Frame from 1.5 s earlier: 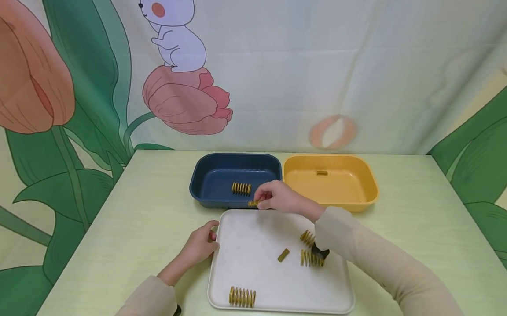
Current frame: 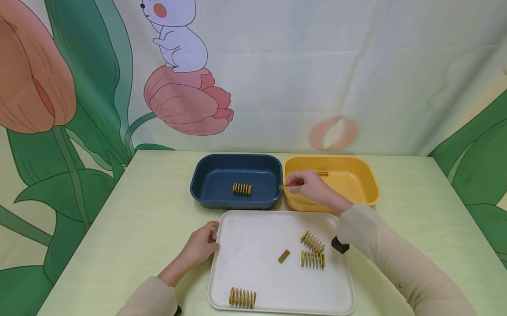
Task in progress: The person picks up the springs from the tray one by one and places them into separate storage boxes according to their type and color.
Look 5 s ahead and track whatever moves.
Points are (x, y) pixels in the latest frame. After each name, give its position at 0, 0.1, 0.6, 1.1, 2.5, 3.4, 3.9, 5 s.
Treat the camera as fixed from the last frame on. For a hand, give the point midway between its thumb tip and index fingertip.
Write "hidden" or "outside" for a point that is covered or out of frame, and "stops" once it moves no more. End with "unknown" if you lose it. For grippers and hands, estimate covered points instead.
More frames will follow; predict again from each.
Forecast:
small gold spring: (285, 187) (287, 186) (294, 183) (297, 183) (298, 189) (300, 192) (300, 190) (301, 175)
right hand: (278, 185) (279, 185) (286, 182) (288, 181) (290, 186) (291, 188) (291, 185) (295, 184)

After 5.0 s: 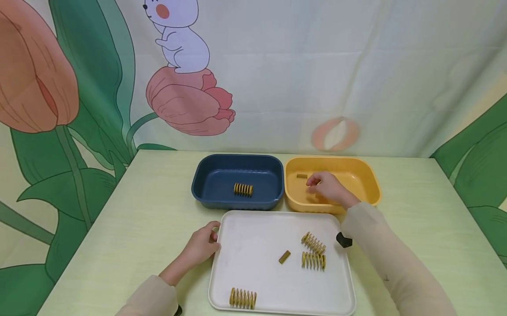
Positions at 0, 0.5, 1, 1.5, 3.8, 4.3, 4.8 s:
right hand: (296, 185) (297, 187) (296, 190) (296, 194) (300, 223) (301, 229) (302, 234)

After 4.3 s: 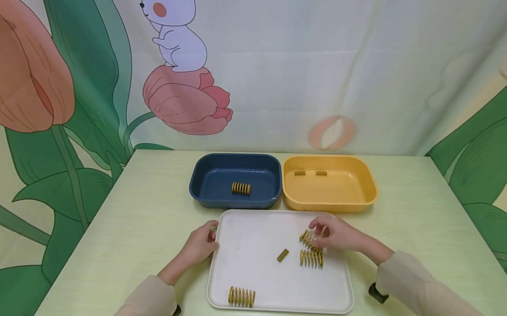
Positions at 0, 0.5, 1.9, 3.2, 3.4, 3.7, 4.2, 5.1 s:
large gold coil spring: (311, 241) (311, 240) (311, 240) (310, 238) (311, 237) (310, 234) (309, 230) (305, 220)
right hand: (299, 228) (300, 232) (301, 234) (301, 231) (301, 230) (302, 228) (301, 224) (297, 215)

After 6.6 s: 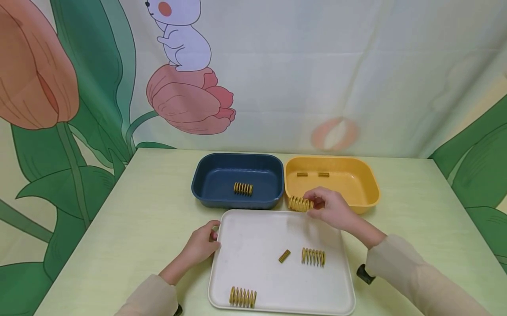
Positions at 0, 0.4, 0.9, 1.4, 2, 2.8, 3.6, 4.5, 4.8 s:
large gold coil spring: (301, 205) (299, 200) (294, 196) (288, 193) (279, 189) (270, 187) (263, 185) (258, 180) (256, 179)
right hand: (294, 201) (291, 197) (286, 194) (281, 190) (273, 186) (265, 185) (259, 183) (254, 178) (252, 177)

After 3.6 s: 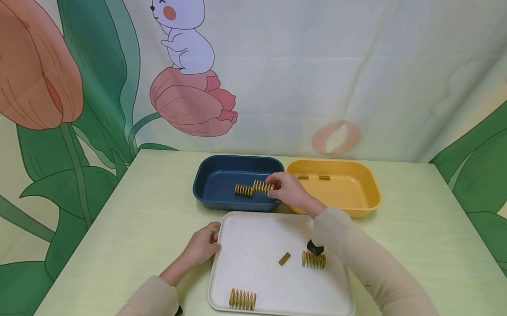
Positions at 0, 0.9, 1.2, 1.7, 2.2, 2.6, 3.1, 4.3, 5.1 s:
large gold coil spring: (264, 187) (259, 182) (257, 181) (255, 181) (254, 179) (254, 180) (252, 180) (250, 187) (248, 190)
right hand: (260, 185) (255, 181) (254, 179) (251, 179) (250, 178) (250, 178) (248, 178) (246, 183) (245, 186)

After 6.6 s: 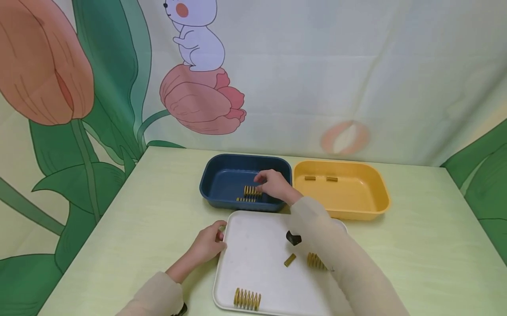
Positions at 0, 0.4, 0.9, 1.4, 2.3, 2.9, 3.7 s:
right hand: (249, 182) (252, 183) (254, 186) (256, 189) (260, 199) (263, 207) (270, 219)

